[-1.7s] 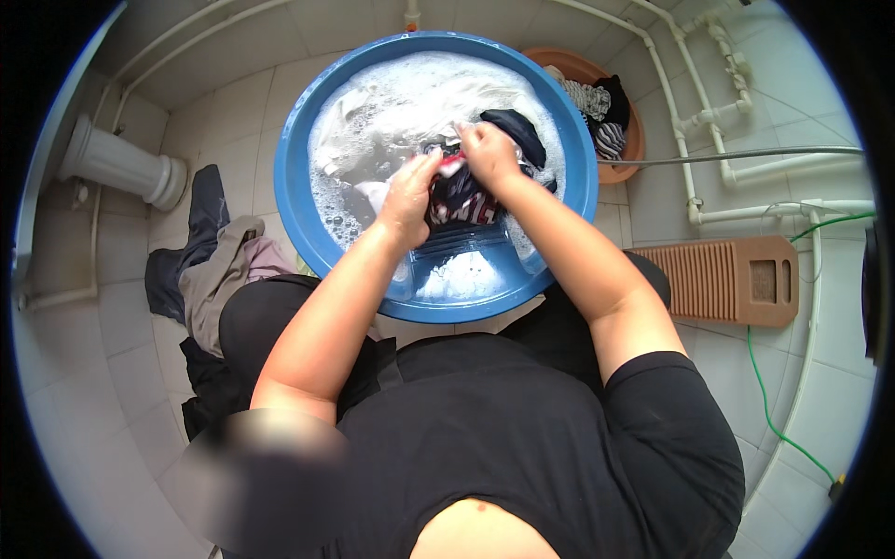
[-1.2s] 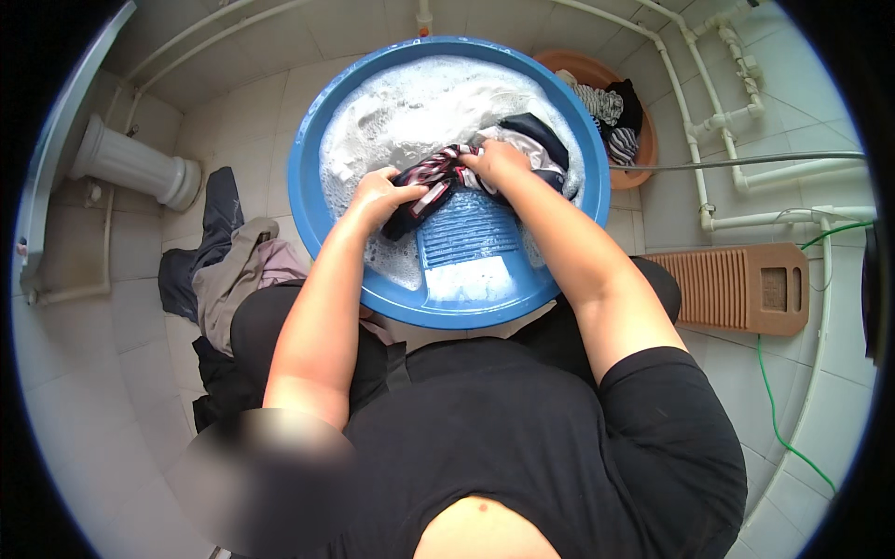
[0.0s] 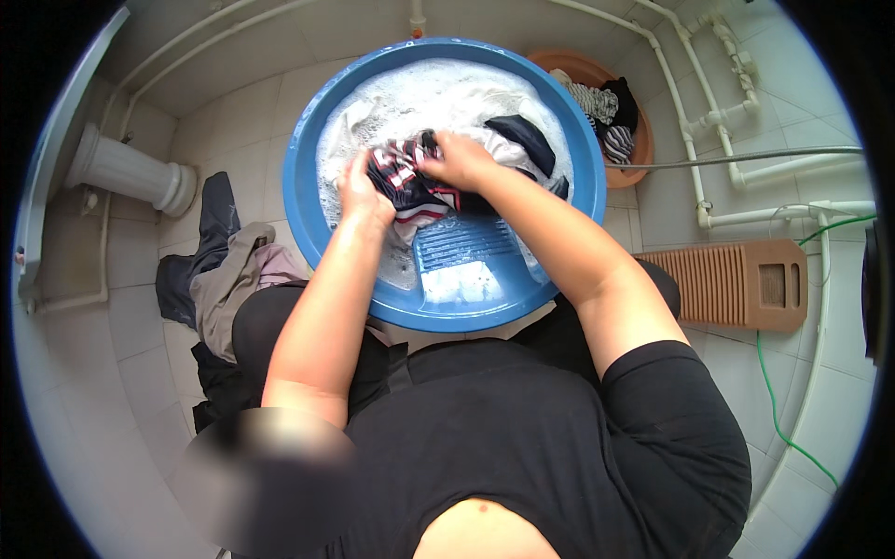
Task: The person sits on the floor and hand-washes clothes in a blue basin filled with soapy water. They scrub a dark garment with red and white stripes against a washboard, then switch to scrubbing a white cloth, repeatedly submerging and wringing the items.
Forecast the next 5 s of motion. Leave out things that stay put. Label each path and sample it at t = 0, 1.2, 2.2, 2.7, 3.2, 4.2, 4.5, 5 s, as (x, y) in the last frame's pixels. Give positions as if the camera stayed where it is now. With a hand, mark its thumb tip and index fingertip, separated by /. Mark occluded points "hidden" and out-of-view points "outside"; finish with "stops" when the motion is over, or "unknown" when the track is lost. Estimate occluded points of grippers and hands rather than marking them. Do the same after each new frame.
navy and white garment with red stripes: (441, 182) (489, 184) (495, 189) (446, 184) (483, 180) (459, 165) (482, 159) (488, 176)
left hand: (368, 151)/(383, 146) (402, 171)/(419, 173) (413, 167)/(429, 176) (373, 157)/(386, 157) (385, 157)/(409, 157) (348, 169)/(371, 158) (409, 189)/(410, 191) (400, 159)/(421, 167)
right hand: (424, 159)/(439, 147) (415, 176)/(430, 176) (411, 190)/(425, 197) (431, 155)/(451, 153) (396, 204)/(399, 189) (429, 193)/(433, 161) (440, 161)/(453, 151) (412, 225)/(411, 197)

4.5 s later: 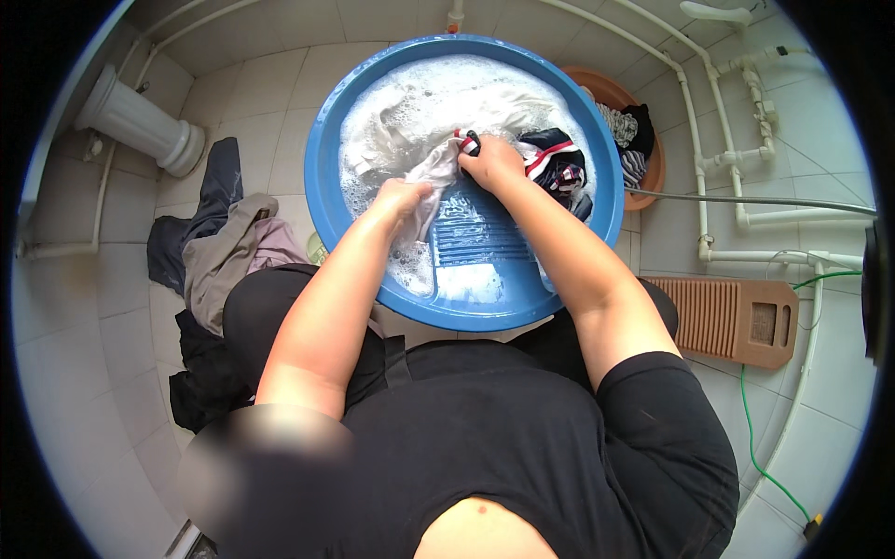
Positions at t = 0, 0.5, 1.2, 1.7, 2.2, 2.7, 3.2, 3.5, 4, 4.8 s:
navy and white garment with red stripes: (503, 162) (513, 180) (517, 184) (509, 172) (516, 185) (518, 177) (511, 173) (508, 182) (522, 183) (498, 175)
left hand: (426, 181)/(426, 183) (425, 150)/(445, 161) (448, 162)/(463, 173) (425, 177)/(422, 178) (432, 157)/(448, 170) (428, 159)/(453, 157) (410, 156)/(419, 155) (422, 151)/(431, 170) (439, 166)/(450, 178) (408, 172)/(395, 156)
right hand: (462, 158)/(474, 150) (433, 218)/(437, 189) (461, 168)/(469, 170) (471, 168)/(490, 162) (418, 215)/(435, 214) (449, 153)/(456, 161) (468, 172)/(472, 161) (397, 241)/(401, 230) (434, 189)/(439, 198) (448, 187)/(462, 169)

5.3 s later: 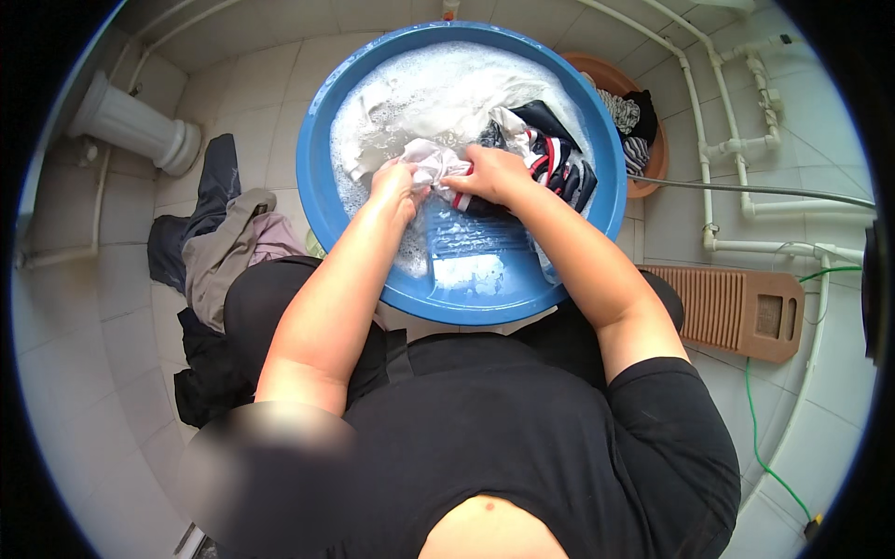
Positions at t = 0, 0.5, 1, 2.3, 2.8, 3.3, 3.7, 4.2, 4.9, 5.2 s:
navy and white garment with red stripes: (503, 165) (513, 155) (517, 148) (504, 168) (505, 140) (486, 151) (493, 206) (488, 211) (469, 196) (488, 205)
left hand: (410, 162)/(410, 155) (409, 157)/(415, 158) (395, 152)/(409, 149) (461, 207)/(448, 160) (474, 207)/(444, 145) (439, 136)/(465, 126) (461, 220)/(454, 175) (478, 211)/(442, 174) (452, 168)/(448, 166) (472, 212)/(463, 185)
right hand: (450, 182)/(473, 166) (456, 200)/(459, 185) (493, 164)/(492, 158) (512, 162)/(532, 143) (548, 87)/(530, 76) (570, 139)/(541, 120) (520, 166)/(532, 158) (492, 243)/(504, 228) (468, 167)/(482, 162) (490, 223)/(504, 221)

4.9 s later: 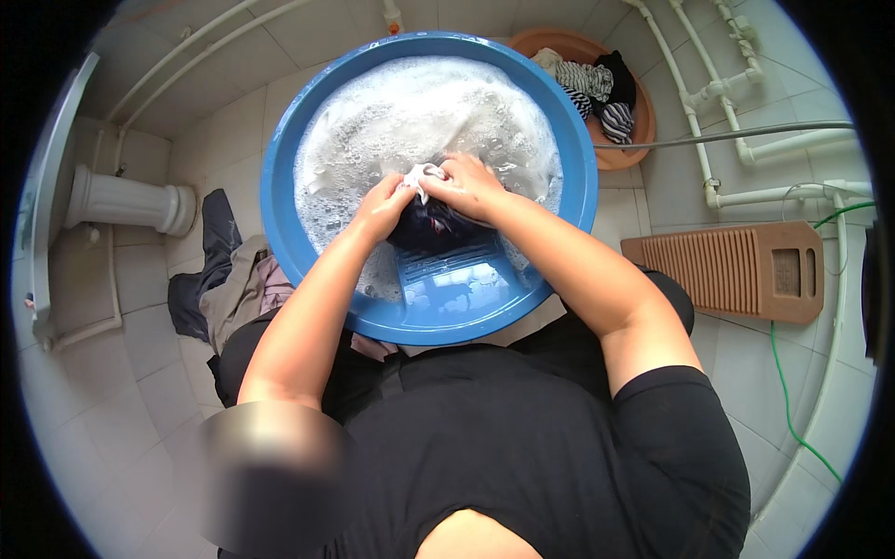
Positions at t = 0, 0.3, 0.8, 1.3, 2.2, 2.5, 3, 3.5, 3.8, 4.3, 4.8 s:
navy and white garment with red stripes: (436, 212) (447, 222) (433, 202) (450, 250) (452, 227) (438, 192) (436, 189) (441, 201) (444, 190) (430, 198) (424, 177)
left hand: (412, 189)/(411, 186) (433, 232)/(420, 206) (402, 182)/(391, 178) (449, 258)/(419, 228) (424, 191)/(432, 199) (296, 166)/(317, 169) (410, 200)/(400, 161) (393, 193)/(386, 179) (452, 228)/(425, 184) (375, 241)/(383, 214) (410, 180)/(396, 156)
right hand: (425, 185)/(444, 174) (450, 241)/(463, 236) (414, 174)/(434, 168) (462, 269)/(469, 227) (456, 175)/(459, 188) (533, 116)/(520, 127) (468, 179)/(455, 144) (463, 167)/(473, 169) (464, 179)/(483, 154) (480, 210)/(468, 177) (448, 146)/(444, 151)

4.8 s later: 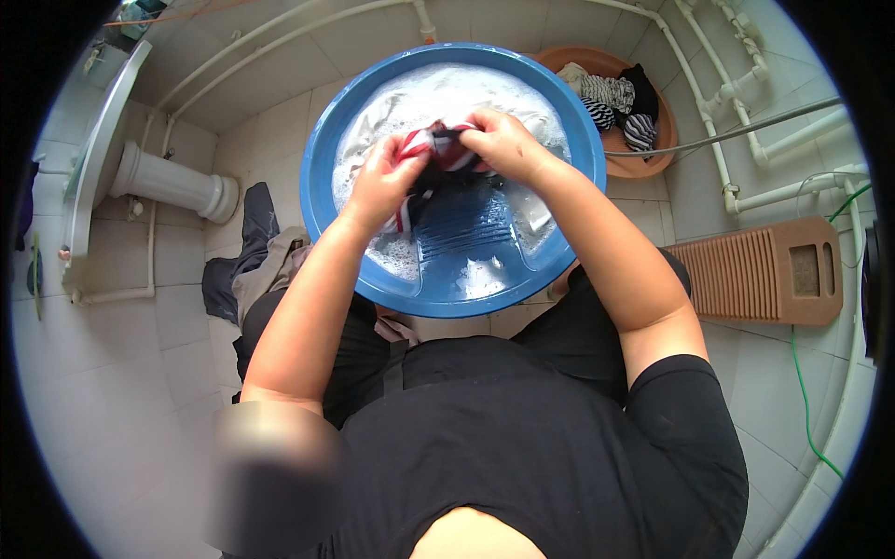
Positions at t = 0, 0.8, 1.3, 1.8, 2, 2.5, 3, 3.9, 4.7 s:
navy and white garment with red stripes: (441, 161) (400, 84) (439, 167) (458, 157) (459, 161) (427, 129) (432, 100) (465, 210) (464, 207)
left hand: (427, 161)/(417, 143) outside (388, 178)/(383, 138) (402, 202)/(401, 174) (407, 188)/(401, 169) (376, 102)/(389, 96) (343, 127)/(364, 116) (452, 189)/(447, 178) (442, 167)/(434, 164)
right hand: (461, 133)/(459, 140) (450, 133)/(444, 107) (474, 158)/(471, 131) (458, 178)/(468, 164) (471, 172)/(477, 169) (462, 195)/(480, 129) (483, 48)/(459, 52) (480, 169)/(487, 175) (451, 171)/(464, 166)

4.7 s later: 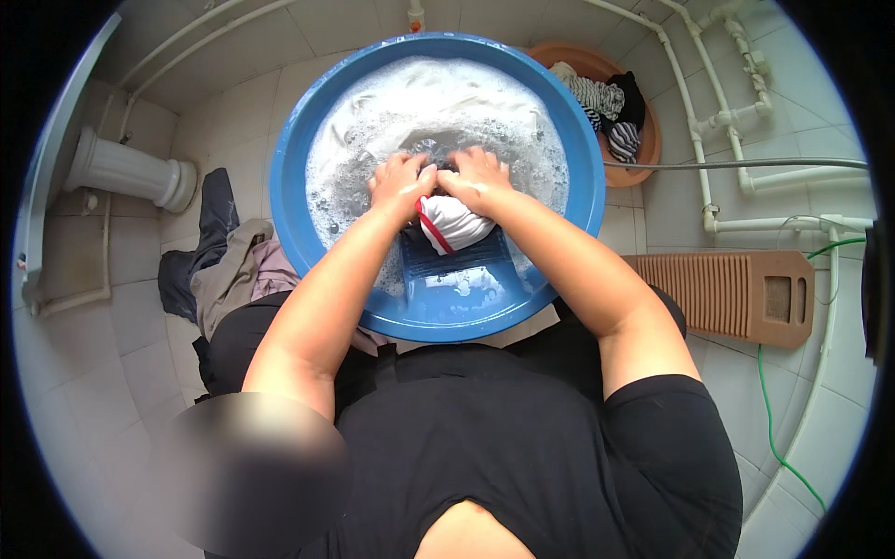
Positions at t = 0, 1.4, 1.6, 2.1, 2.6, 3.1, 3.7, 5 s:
navy and white garment with red stripes: (447, 217) (449, 242) (444, 220) (446, 237) (449, 237) (451, 233) (443, 240) (389, 199)
left hand: (427, 173)/(417, 167) (441, 206)/(432, 209) (427, 189)/(413, 180) (431, 190)/(426, 200) (447, 240)/(437, 233) (449, 240)/(435, 227) (439, 216)/(431, 215) (350, 178)/(336, 170)
right hand: (437, 179)/(449, 171) (442, 200)/(453, 206) (435, 185)/(450, 176) (435, 212)/(452, 202) (447, 270)/(456, 245) (447, 267)/(457, 225) (450, 215)/(465, 207) (496, 190)/(496, 188)

